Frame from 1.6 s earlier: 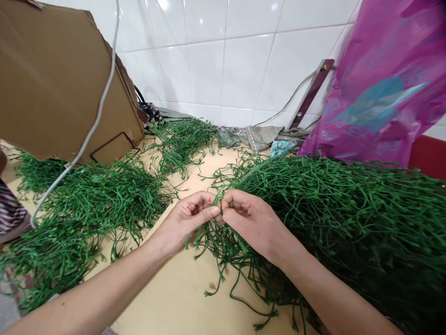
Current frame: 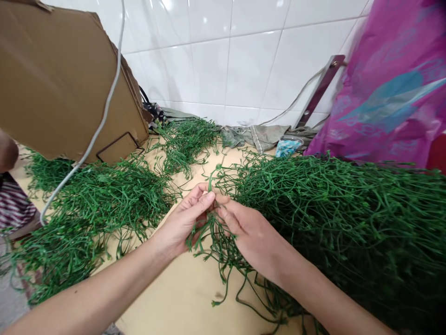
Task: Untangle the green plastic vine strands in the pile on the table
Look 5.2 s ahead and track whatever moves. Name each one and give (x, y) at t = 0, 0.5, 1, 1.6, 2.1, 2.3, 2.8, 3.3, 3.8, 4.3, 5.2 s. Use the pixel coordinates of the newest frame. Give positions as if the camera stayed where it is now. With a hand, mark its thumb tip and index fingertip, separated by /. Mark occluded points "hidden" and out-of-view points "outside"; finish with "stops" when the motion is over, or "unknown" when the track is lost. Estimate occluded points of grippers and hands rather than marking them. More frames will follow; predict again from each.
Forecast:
green plastic vine sprig: (211, 203) (210, 206) (212, 202) (209, 215) (204, 196) (207, 197) (226, 201) (230, 204) (224, 199) (230, 202) (228, 203)
left hand: (218, 193)/(214, 195) (216, 193)/(212, 199) (218, 193)/(214, 194) (216, 202)/(214, 197) (209, 185)/(203, 189) (211, 190)/(205, 194) (224, 205)/(225, 208) (227, 210)/(217, 224) (221, 201)/(214, 216) (226, 207)/(219, 221) (222, 205)/(220, 214)
right hand: (221, 211)/(220, 227) (229, 223)/(218, 234) (224, 209)/(223, 225) (218, 217)/(223, 239) (245, 184)/(239, 174) (213, 213)/(214, 214) (230, 197)/(230, 202) (256, 191)/(253, 196) (237, 190)/(236, 210) (241, 207)/(235, 212) (229, 208)/(233, 221)

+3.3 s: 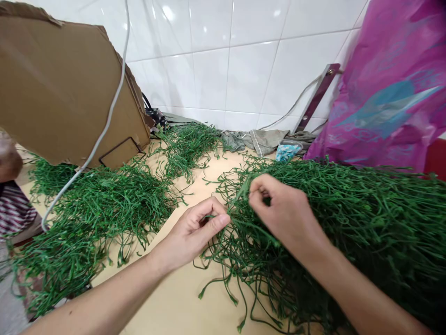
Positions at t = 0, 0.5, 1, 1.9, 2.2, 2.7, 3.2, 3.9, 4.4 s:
green plastic vine sprig: (231, 208) (226, 204) (232, 207) (230, 207) (228, 207) (229, 209) (229, 209) (215, 218) (221, 201)
left hand: (229, 215)/(219, 229) (222, 205)/(216, 221) (227, 211)/(221, 225) (224, 210)/(222, 218) (222, 206)/(218, 219) (224, 207)/(222, 223) (231, 214)/(222, 224) (216, 193)/(202, 222) (226, 204)/(228, 210)
right hand: (257, 196)/(255, 200) (239, 195)/(238, 215) (242, 212)/(237, 216) (231, 212)/(235, 226) (235, 216)/(230, 224) (233, 215)/(230, 223) (231, 214)/(237, 231) (221, 221)/(234, 249) (218, 216)/(216, 224)

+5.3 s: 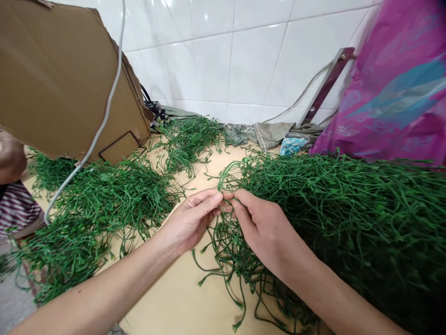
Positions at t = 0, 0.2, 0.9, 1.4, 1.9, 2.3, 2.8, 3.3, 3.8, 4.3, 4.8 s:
green plastic vine sprig: (221, 189) (214, 188) (222, 189) (196, 183) (198, 174) (209, 180) (212, 184) (203, 176) (207, 179) (207, 182) (179, 158)
left hand: (225, 194)/(227, 197) (218, 190)/(219, 192) (227, 196)/(228, 202) (205, 178)/(204, 184) (209, 179)/(207, 183) (221, 192)/(222, 194) (225, 190)/(219, 196) (213, 183)/(215, 190) (217, 187)/(221, 192) (212, 179)/(211, 188) (178, 163)/(178, 173)
right hand: (233, 203)/(232, 216) (238, 214)/(218, 207) (230, 206)/(230, 218) (216, 241)/(228, 255) (269, 171)/(251, 177) (230, 203)/(234, 199) (235, 212)/(236, 220) (254, 192)/(239, 184) (232, 207)/(220, 217) (223, 211)/(223, 233) (221, 223)/(210, 231)

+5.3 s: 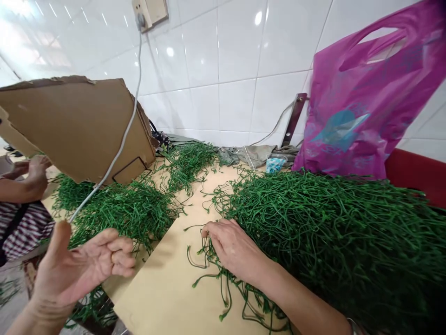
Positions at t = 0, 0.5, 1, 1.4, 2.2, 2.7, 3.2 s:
right hand: (213, 234)/(201, 241) (211, 236)/(200, 242) (218, 249)/(206, 243) (259, 207)/(246, 207) (332, 141)/(323, 145) (329, 145)/(319, 154) (322, 153)/(314, 161)

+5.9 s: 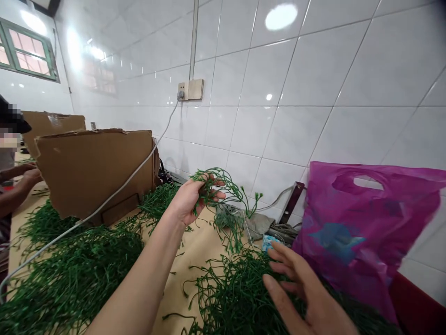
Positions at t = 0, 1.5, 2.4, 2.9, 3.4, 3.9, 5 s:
tangled bunch of green plastic vines: (217, 191) (242, 242) (257, 248) (255, 258) (253, 263) (252, 258) (247, 266)
left hand: (208, 178)/(213, 180) (252, 230)/(251, 255) (262, 241)/(261, 251) (260, 245)/(256, 252) (260, 250)/(256, 257) (259, 244)/(249, 257) (263, 266)/(253, 273)
right hand: (271, 272)/(269, 244) (283, 248)/(282, 217) (274, 246)/(263, 241) (274, 251)/(266, 253) (269, 254)/(267, 259) (329, 258)/(327, 257) (273, 265)/(286, 268)

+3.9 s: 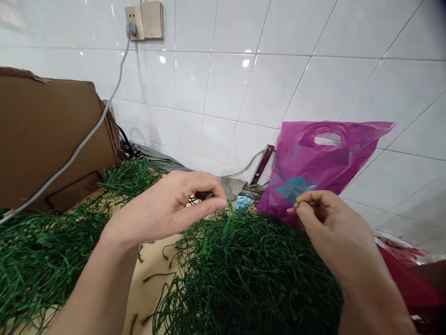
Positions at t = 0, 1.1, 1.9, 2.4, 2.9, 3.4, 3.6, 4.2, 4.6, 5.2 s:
tangled bunch of green plastic vines: (222, 216) (217, 224) (204, 189) (228, 183) (231, 188) (220, 214) (226, 224) (216, 220) (217, 221) (224, 238)
left hand: (229, 201)/(219, 215) (233, 221)/(223, 229) (207, 159)/(206, 170) (209, 158)/(203, 172) (228, 182)/(221, 195) (232, 192)/(226, 205) (243, 203)/(236, 215) (234, 186)/(221, 202) (237, 190)/(223, 205) (245, 208)/(227, 220)
right hand: (288, 204)/(287, 203) (242, 218)/(254, 219) (211, 210)/(218, 194) (228, 203)/(233, 205) (253, 198)/(253, 203) (256, 198)/(248, 196) (261, 199)/(257, 197) (265, 204)/(260, 197) (242, 199)/(236, 193) (281, 198)/(272, 197)

